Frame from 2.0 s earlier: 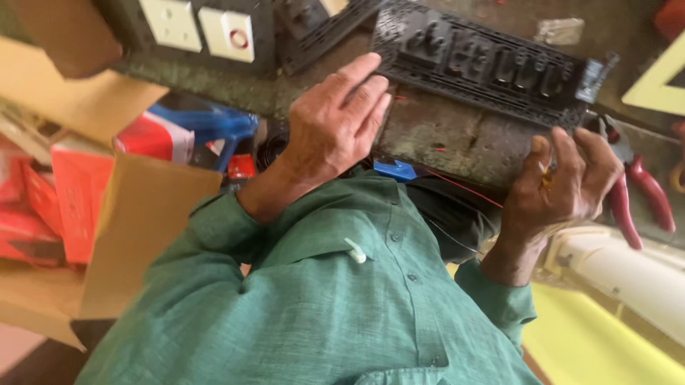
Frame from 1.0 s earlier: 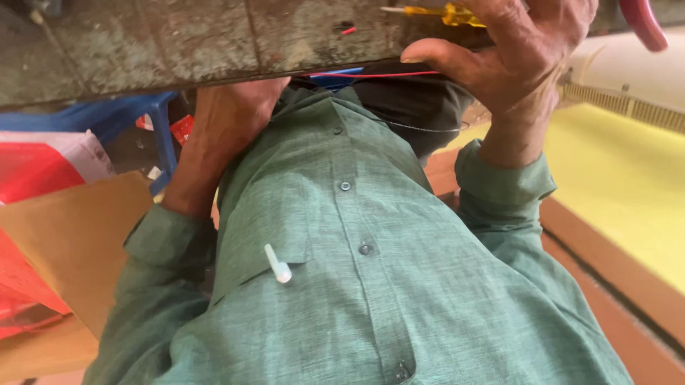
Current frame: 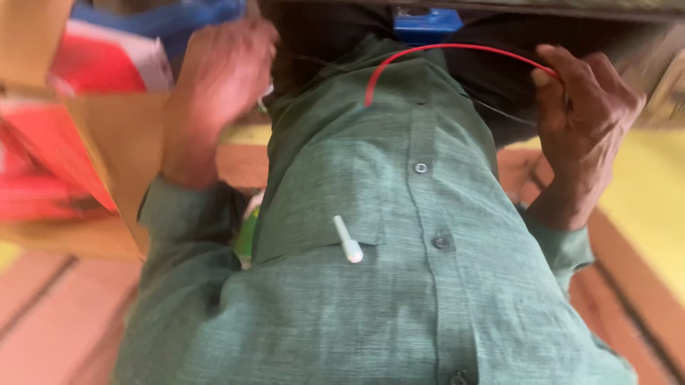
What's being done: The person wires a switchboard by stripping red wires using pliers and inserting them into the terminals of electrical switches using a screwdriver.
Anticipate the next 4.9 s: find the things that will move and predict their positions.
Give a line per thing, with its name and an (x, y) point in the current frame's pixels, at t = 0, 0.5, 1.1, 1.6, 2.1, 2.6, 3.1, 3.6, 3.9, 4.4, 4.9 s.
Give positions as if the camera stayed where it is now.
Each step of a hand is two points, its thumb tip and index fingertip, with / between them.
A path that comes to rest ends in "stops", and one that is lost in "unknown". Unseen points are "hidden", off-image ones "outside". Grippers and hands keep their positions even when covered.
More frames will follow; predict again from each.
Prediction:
red wire: (498, 51) (492, 22) (510, 25) (504, 82) (501, 31) (505, 69) (544, 101) (532, 102) (566, 89) (520, 101) (480, 58)
red-handled pliers: hidden hidden hidden hidden hidden hidden outside outside outside (594, 162) (566, 57)
left hand: (268, 48)/(270, 33) (263, 54)/(262, 51) outside outside outside outside (358, 41)/(376, 3) (376, 37)/(388, 11) (432, 27)/(445, 5) (471, 28)/(485, 16) (498, 14)/(499, 7)
right hand: (533, 71)/(541, 48) (526, 61)/(527, 52) (557, 60)/(601, 20) (580, 106)/(618, 99) (623, 109)/(622, 109) outside outside outside outside (504, 189)/(505, 126) (496, 117)/(497, 69)

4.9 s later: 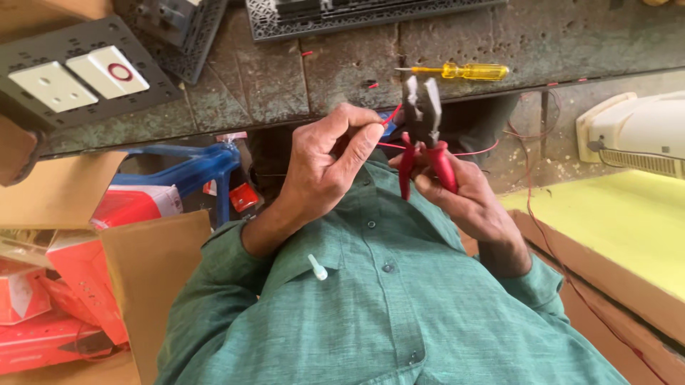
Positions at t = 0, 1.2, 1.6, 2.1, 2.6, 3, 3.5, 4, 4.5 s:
red wire: (392, 147) (386, 162) (448, 151) (426, 135) (448, 155) (434, 157) (394, 163) (431, 172) (431, 155)
red-handled pliers: (425, 141) (403, 147) (402, 150) (398, 145) (397, 150) (396, 164) (424, 139) (576, 26) (597, 18)
left hand: (378, 127)/(378, 122) (376, 130)/(380, 130) (376, 130)/(375, 131) (377, 133)/(372, 128) (374, 136)/(372, 136) (368, 153)/(371, 154) (367, 152)/(366, 163) (374, 154)/(380, 146) (373, 103)/(378, 84)
right hand: (419, 181)/(407, 149) (401, 164)/(414, 118) (393, 173)/(400, 140) (396, 174)/(401, 127) (400, 170)/(403, 141) (398, 195)/(393, 171) (421, 177)/(405, 147) (547, 65)/(602, 24) (459, 82)/(470, 52)

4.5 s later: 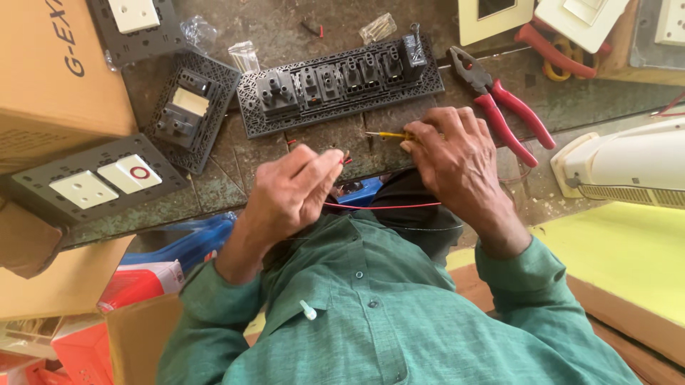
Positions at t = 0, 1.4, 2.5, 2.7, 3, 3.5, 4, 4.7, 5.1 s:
yellow screwdriver: (409, 136) (426, 208) (414, 206) (422, 192) (460, 137) (441, 166) (476, 154) (440, 178) (477, 150)
red wire: (391, 207) (356, 219) (391, 206) (394, 212) (402, 208) (401, 203) (401, 190) (391, 193) (402, 194)
left hand: (340, 172)/(341, 158) (365, 190)/(363, 177) (379, 170)/(381, 159) (386, 154)/(390, 142) (406, 142)/(418, 123) (430, 127)/(436, 113) (418, 138)/(422, 127) (417, 135)/(422, 126) (423, 150)/(425, 139)
right hand: (407, 150)/(410, 129) (380, 180)/(399, 174) (398, 158)/(399, 148) (410, 144)/(405, 136) (431, 121)/(426, 134) (431, 119)/(450, 104) (430, 127)/(427, 129) (429, 122)/(435, 120) (451, 126)/(434, 142)

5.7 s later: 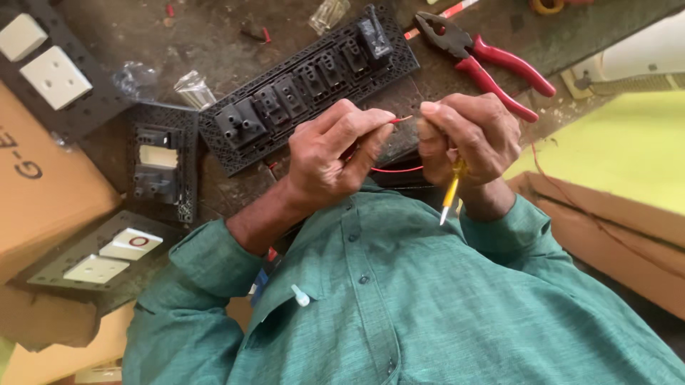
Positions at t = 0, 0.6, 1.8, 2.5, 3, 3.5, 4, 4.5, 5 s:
yellow screwdriver: (457, 176) (446, 171) (453, 161) (443, 156) (423, 95) (411, 99) (415, 72) (409, 79) (389, 85)
red wire: (394, 171) (397, 171) (403, 177) (403, 181) (400, 184) (395, 174) (381, 159) (369, 149) (365, 150)
long black switchboard: (308, 90) (308, 90) (308, 90) (308, 90) (336, 83) (332, 112) (322, 126) (313, 127) (313, 127)
left hand: (388, 129)/(388, 116) (396, 127)/(397, 114) (395, 126)/(396, 115) (397, 126)/(397, 116) (354, 104)/(343, 97) (330, 113)/(322, 102) (345, 131)/(337, 120) (340, 146)/(332, 136) (336, 147)/(333, 137)
right hand: (420, 116)/(432, 102) (416, 117)/(423, 108) (415, 119)/(416, 112) (410, 114)/(415, 109) (394, 94)/(411, 17) (381, 105)/(374, 57) (398, 99)/(402, 49) (419, 88)/(421, 81) (399, 85)/(403, 57)

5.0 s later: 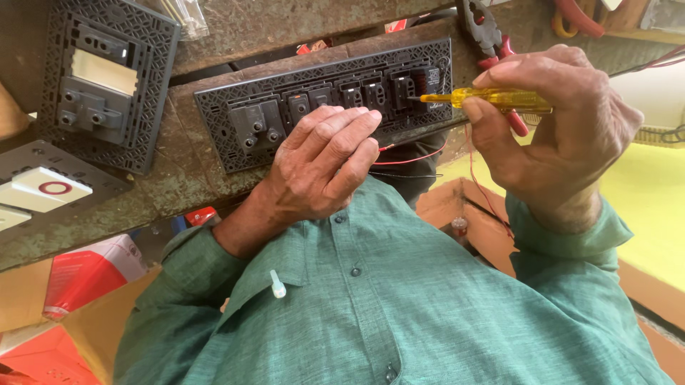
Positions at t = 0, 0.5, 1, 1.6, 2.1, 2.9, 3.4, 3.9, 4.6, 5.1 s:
yellow screwdriver: (471, 98) (460, 92) (443, 99) (433, 97) (421, 96) (433, 105) (427, 102) (420, 100) (443, 99) (453, 99)
red wire: (407, 161) (403, 164) (402, 168) (404, 167) (406, 170) (404, 175) (404, 176) (409, 174) (383, 193) (404, 181)
left hand: (366, 145)/(372, 137) (366, 148)/(371, 138) (366, 150)/(371, 138) (364, 152)/(371, 137) (362, 154)/(372, 138) (364, 152)/(371, 139) (365, 152)/(371, 139) (367, 161)/(368, 153) (271, 197)/(264, 197) (360, 147)/(353, 136)
right hand: (480, 100)/(511, 74) (467, 91)/(488, 65) (435, 99)/(446, 87) (441, 102)/(432, 86) (438, 110)/(447, 81) (435, 113)/(434, 90) (445, 113)/(427, 95) (445, 112)/(438, 87) (444, 117)/(445, 89) (452, 113)/(457, 93)

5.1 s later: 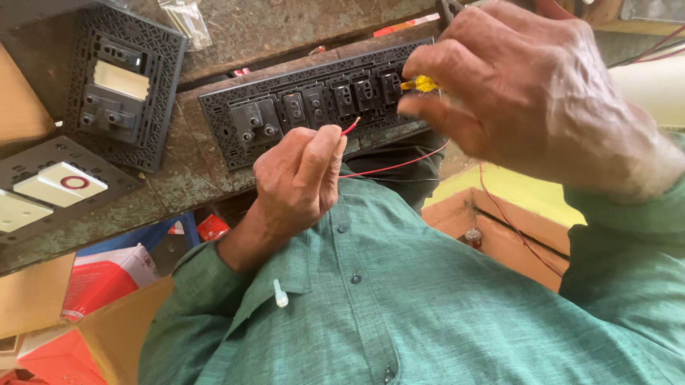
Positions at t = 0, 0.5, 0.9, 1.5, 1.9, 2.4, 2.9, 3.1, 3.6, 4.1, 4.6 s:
yellow screwdriver: (423, 83) (475, 71) (439, 119) (429, 112) (474, 81) (467, 78) (462, 78) (461, 72) (500, 73) (431, 71) (416, 81)
red wire: (387, 168) (391, 166) (387, 160) (390, 154) (403, 159) (406, 154) (406, 160) (406, 160) (402, 161) (396, 163) (393, 161)
left hand: (345, 139)/(336, 126) (358, 132)/(350, 118) (367, 137)/(363, 121) (371, 128)/(378, 115) (368, 112)/(366, 101) (371, 108)/(370, 90) (367, 102)/(368, 86) (366, 105)/(369, 85) (360, 117)/(368, 89) stops
right hand: (425, 98)/(424, 77) (465, 73)/(467, 36) (400, 123)/(402, 108) (394, 107)/(408, 112) (427, 75)/(434, 73) (420, 70)/(434, 66) (417, 73)/(431, 67) (423, 73)/(435, 64) (521, 65)/(511, 45) (416, 85)/(467, 12) (405, 93)/(435, 37)

